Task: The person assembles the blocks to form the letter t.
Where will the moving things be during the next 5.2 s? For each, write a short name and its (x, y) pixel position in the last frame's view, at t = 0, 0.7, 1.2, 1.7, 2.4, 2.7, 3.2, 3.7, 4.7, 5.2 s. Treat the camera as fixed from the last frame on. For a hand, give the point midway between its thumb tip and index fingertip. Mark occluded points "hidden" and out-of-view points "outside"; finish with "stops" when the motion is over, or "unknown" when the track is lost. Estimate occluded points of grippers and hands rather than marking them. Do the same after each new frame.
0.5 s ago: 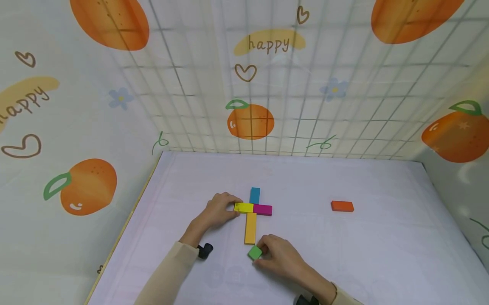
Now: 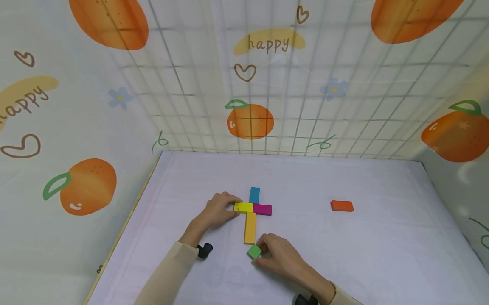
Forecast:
right hand: (253, 255) (254, 256) (265, 245) (297, 230) (324, 219) (333, 212) (344, 203) (344, 205) (343, 207) (338, 208)

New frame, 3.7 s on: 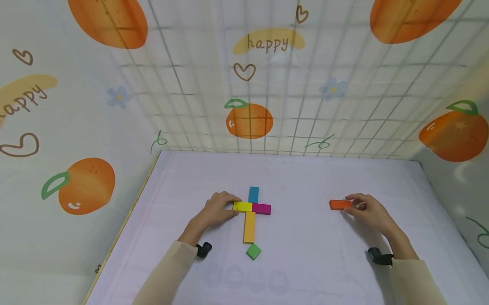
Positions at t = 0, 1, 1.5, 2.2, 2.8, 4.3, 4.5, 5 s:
red-orange rectangular block: (340, 204) (341, 204) (336, 206) (321, 212) (304, 220) (274, 254) stops
right hand: (343, 204) (342, 206) (337, 207) (323, 214) (306, 223) (277, 256) (276, 258) (275, 260)

